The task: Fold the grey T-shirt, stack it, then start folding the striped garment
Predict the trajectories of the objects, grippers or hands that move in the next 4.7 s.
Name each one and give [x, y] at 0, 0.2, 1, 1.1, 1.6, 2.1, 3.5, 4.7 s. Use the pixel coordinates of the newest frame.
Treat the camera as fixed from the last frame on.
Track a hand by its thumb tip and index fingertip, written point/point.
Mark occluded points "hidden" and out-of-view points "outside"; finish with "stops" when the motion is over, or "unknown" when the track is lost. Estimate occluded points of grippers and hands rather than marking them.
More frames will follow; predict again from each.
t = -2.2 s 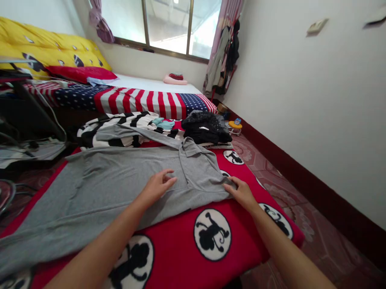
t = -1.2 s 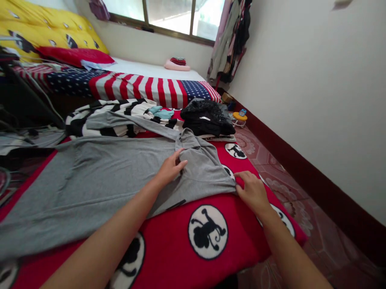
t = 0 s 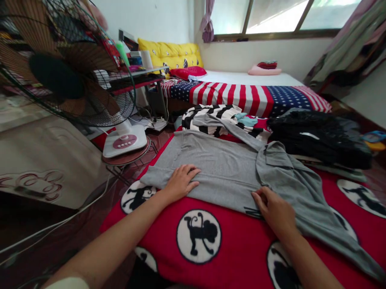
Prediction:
grey long-sleeved T-shirt: [224, 170] [220, 171] [224, 170] [221, 170] [217, 166] [213, 166] [223, 172] [224, 172]
left hand: [199, 185]/[202, 173] [180, 173]/[182, 164] [194, 166]/[195, 160] [204, 186]/[208, 170] [236, 197]/[242, 182] [228, 183]/[232, 176] [191, 163]/[193, 159] [178, 162]/[176, 156]
right hand: [254, 193]/[258, 198] [254, 192]/[257, 184] [257, 187]/[257, 182] [252, 193]/[250, 187] [283, 168]/[283, 157] [335, 130]/[324, 136] [317, 207]/[307, 197] [249, 174]/[249, 176]

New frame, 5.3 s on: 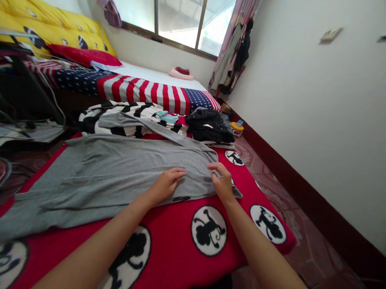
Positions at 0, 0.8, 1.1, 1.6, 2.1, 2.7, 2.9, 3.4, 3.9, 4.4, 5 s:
grey long-sleeved T-shirt: [139, 170] [137, 174] [152, 169] [159, 172] [160, 170] [160, 170] [163, 170] [158, 201] [141, 215] [143, 201] [135, 212]
left hand: [181, 179]/[190, 178] [193, 194]/[195, 174] [184, 197]/[182, 172] [69, 222]/[74, 197] [49, 188]/[49, 185] [54, 217]/[98, 191] [51, 216]/[97, 195] outside/[75, 240] [143, 189]/[150, 174] [150, 172]/[148, 160] [140, 169]/[140, 158]
right hand: [214, 175]/[207, 170] [230, 184]/[223, 176] [196, 198]/[193, 179] [200, 199]/[197, 182] [201, 199]/[198, 182] [216, 191]/[208, 178] [223, 189]/[209, 177] [244, 215]/[219, 207] [181, 182]/[174, 175] [148, 141]/[146, 125] [221, 155]/[222, 153]

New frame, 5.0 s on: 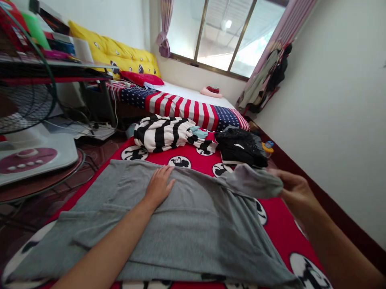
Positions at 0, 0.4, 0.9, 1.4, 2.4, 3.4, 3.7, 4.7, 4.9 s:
grey long-sleeved T-shirt: [169, 221] [169, 223] [167, 222] [172, 221] [177, 221] [175, 230] [175, 229] [185, 203] [182, 203]
left hand: [173, 178]/[174, 168] [172, 177]/[172, 166] [172, 178]/[174, 168] [172, 178]/[173, 169] [134, 169]/[143, 157] [121, 185]/[122, 177] [123, 193]/[113, 192] [143, 186]/[145, 188] [167, 191]/[169, 181]
right hand: [266, 184]/[265, 182] [252, 223]/[244, 218] [234, 195]/[233, 191] [244, 190]/[242, 190] [225, 208]/[212, 199] [228, 196]/[231, 184] unknown

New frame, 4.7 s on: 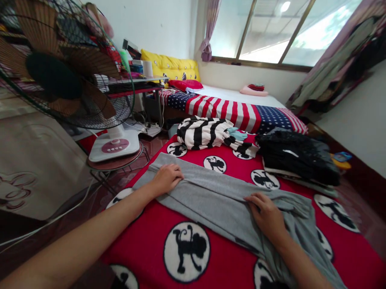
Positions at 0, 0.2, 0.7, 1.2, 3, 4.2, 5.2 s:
grey long-sleeved T-shirt: [217, 202] [215, 202] [216, 201] [217, 200] [218, 203] [213, 201] [207, 197]
left hand: [182, 177]/[183, 179] [202, 186]/[204, 178] [215, 202]/[221, 194] [267, 257]/[292, 240] [200, 165]/[197, 162] [210, 169]/[207, 170] [234, 218]/[242, 203]
right hand: [249, 201]/[243, 199] [250, 203]/[244, 200] [293, 268]/[296, 253] [292, 264]/[298, 278] [279, 199]/[277, 201] [295, 199]/[297, 203] [307, 219]/[315, 228]

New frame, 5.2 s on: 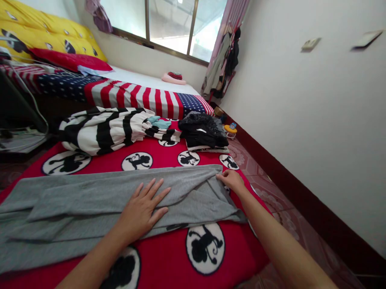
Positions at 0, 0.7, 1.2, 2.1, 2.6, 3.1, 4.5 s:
grey long-sleeved T-shirt: [136, 202] [134, 202] [150, 203] [150, 202] [155, 202] [163, 200] [169, 199]
right hand: [218, 175]/[222, 178] [223, 169]/[224, 165] [231, 181]/[232, 181] [34, 268]/[39, 213] [36, 218]/[34, 213] [88, 186]/[87, 179] [163, 217]/[168, 199]

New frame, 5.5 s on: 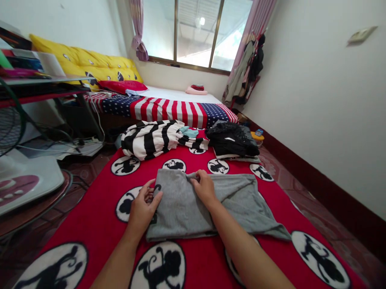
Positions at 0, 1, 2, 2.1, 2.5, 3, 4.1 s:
grey long-sleeved T-shirt: [205, 205] [213, 205] [254, 205] [253, 205] [255, 204] [257, 194] [206, 199]
left hand: [162, 192]/[155, 182] [170, 199]/[171, 186] [170, 198]/[167, 189] [171, 199]/[168, 191] [179, 203]/[177, 197] [174, 199]/[174, 194] [193, 190]/[188, 184]

